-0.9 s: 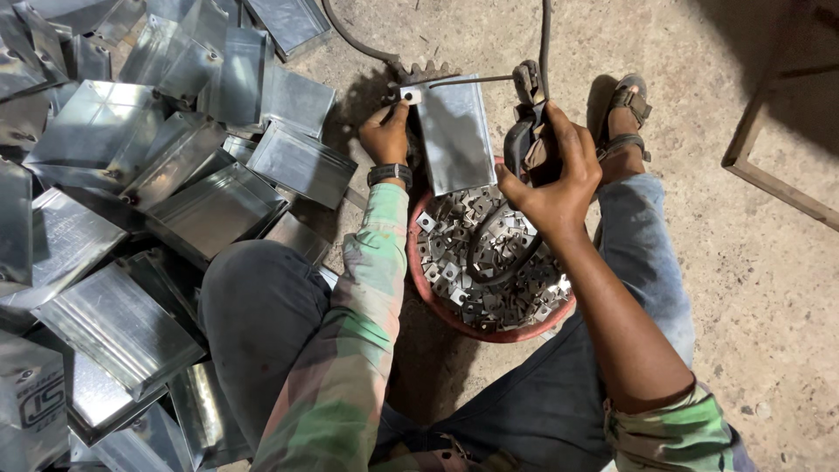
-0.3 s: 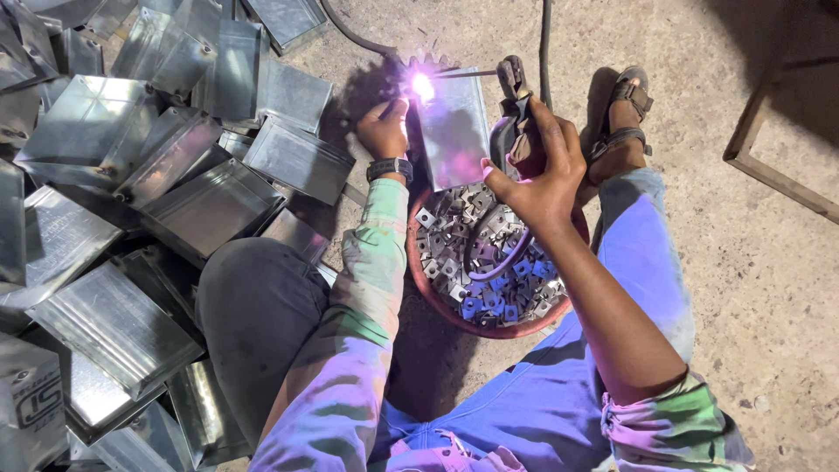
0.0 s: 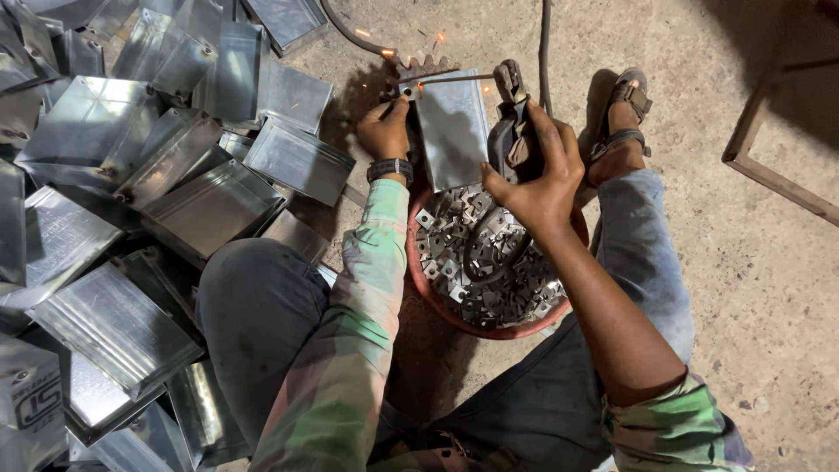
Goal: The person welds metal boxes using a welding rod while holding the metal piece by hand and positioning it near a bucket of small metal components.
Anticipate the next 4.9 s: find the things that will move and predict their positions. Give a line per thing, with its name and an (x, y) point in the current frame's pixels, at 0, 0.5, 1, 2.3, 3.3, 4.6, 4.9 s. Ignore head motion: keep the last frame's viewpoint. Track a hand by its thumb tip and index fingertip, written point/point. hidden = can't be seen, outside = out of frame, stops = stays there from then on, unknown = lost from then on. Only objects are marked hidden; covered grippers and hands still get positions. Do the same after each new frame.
welding electrode holder with rod: (513, 123) (545, 138) (517, 135) (515, 131) (508, 136) (503, 157) (494, 163)
left hand: (402, 97)/(398, 101) (402, 98)/(399, 101) (406, 97)/(399, 102) (405, 94)/(398, 99) (407, 107)/(385, 100) (405, 97)/(394, 97) (352, 70)/(342, 70)
right hand: (495, 163)/(534, 101) (539, 135)/(554, 114) (490, 170)/(536, 117) (492, 170)/(540, 113) (483, 176)/(527, 118) (484, 193)/(519, 140) (476, 202)/(506, 146)

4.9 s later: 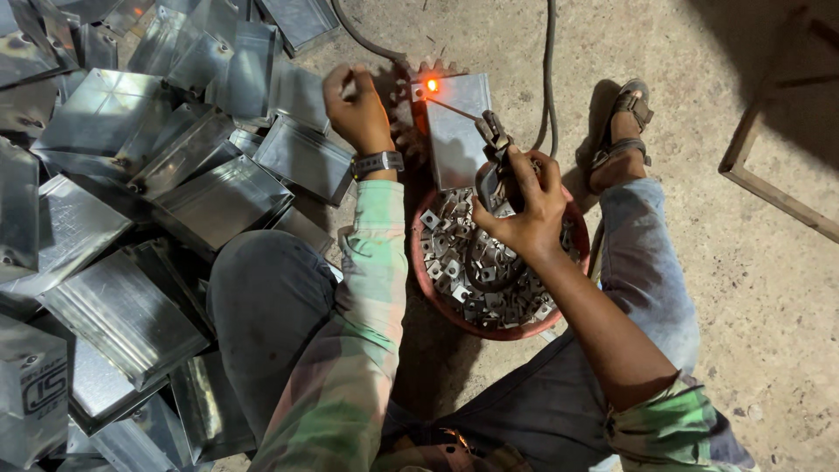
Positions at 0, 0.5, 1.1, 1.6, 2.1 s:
welding electrode holder with rod: (501, 165) (496, 170) (464, 198) (518, 156) (495, 166)
left hand: (361, 70)/(350, 69) (336, 61)/(324, 54) (322, 70)/(311, 61) (304, 70)/(295, 62) (307, 65)/(297, 59)
right hand: (481, 204)/(513, 150) (479, 207)/(508, 153) (461, 234)/(456, 196) (497, 190)/(539, 134) (479, 206)/(505, 149)

